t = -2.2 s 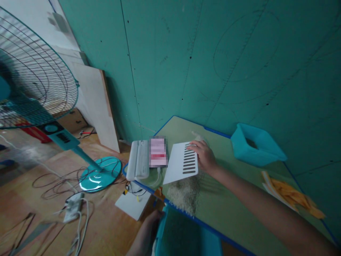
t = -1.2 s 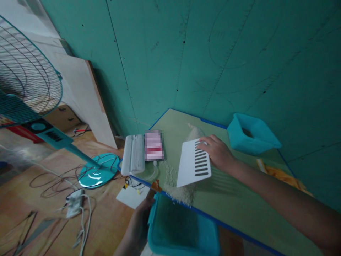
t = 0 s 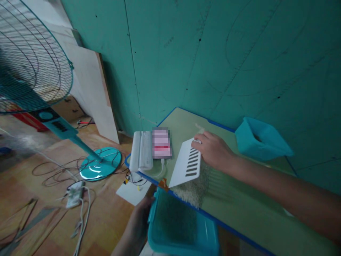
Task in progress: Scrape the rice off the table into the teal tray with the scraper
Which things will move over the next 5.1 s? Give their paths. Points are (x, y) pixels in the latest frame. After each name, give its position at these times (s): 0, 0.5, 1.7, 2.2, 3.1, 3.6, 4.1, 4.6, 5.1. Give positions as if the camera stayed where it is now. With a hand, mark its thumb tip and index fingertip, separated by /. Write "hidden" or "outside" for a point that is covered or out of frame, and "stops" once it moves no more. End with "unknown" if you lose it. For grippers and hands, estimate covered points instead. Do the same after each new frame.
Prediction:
white slotted scraper: (186, 162) (198, 167) (185, 168) (169, 168) (185, 176) (192, 183) (199, 198) (218, 169) (248, 162)
shallow teal tray: (183, 226) (187, 230) (187, 228) (187, 227) (194, 231) (197, 232) (200, 235) (200, 229) (203, 231)
pile of rice: (193, 185) (193, 196) (200, 174) (201, 174) (203, 175) (206, 180) (208, 148) (205, 165) (205, 165)
left hand: (157, 198)/(159, 203) (161, 200)/(158, 209) (162, 201)/(163, 206) (161, 201)/(155, 210) (167, 201)/(164, 209) (169, 201)/(168, 206) (173, 202)/(172, 204) (173, 200)/(170, 203) (175, 200)/(169, 205)
right hand: (196, 148)/(194, 148) (207, 152)/(203, 152) (189, 151)/(187, 154) (169, 150)/(169, 150) (187, 156)/(183, 155) (193, 163)/(189, 161) (198, 177)/(192, 175) (244, 161)/(236, 164) (271, 167)/(270, 170)

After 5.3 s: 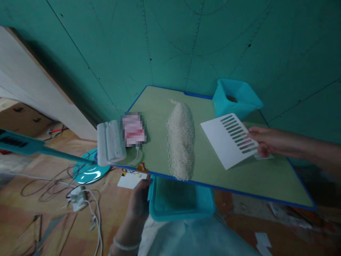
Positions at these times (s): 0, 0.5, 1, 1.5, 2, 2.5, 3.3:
white slotted scraper: (229, 140) (225, 154) (212, 152) (209, 167) (212, 183) (220, 165) (211, 189)
shallow teal tray: (181, 199) (179, 199) (178, 199) (179, 197) (180, 198) (181, 199) (174, 199)
pile of rice: (181, 141) (181, 141) (180, 141) (178, 143) (178, 144) (178, 142) (174, 144)
left hand: (154, 183)/(148, 190) (152, 184)/(147, 190) (149, 184)/(147, 189) (151, 180)/(146, 186) (153, 181)/(149, 187) (153, 182)/(148, 189) (147, 183)/(141, 191)
right hand: (243, 135)/(243, 140) (237, 150)/(236, 153) (218, 150)/(216, 148) (213, 162)/(212, 161) (217, 177)/(214, 177) (227, 163)/(224, 161) (217, 179)/(213, 179)

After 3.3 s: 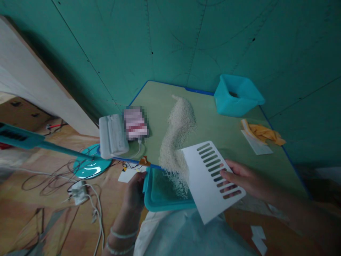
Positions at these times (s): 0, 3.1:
white slotted scraper: (212, 181) (206, 158)
pile of rice: (176, 138) (177, 124)
right hand: (218, 171)/(214, 172) (221, 161)/(216, 163)

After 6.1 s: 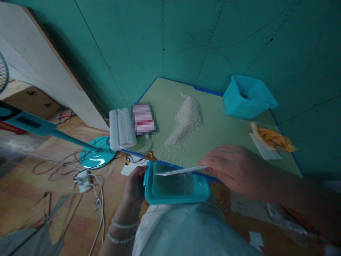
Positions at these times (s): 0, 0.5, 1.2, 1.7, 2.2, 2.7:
white slotted scraper: (181, 171) (174, 145) (174, 153) (176, 154) (181, 151) (181, 148)
right hand: (209, 166)/(202, 171) (196, 144)/(192, 146) (197, 154)/(191, 157) (198, 154)/(195, 158) (201, 147)/(196, 150) (201, 141)/(197, 146)

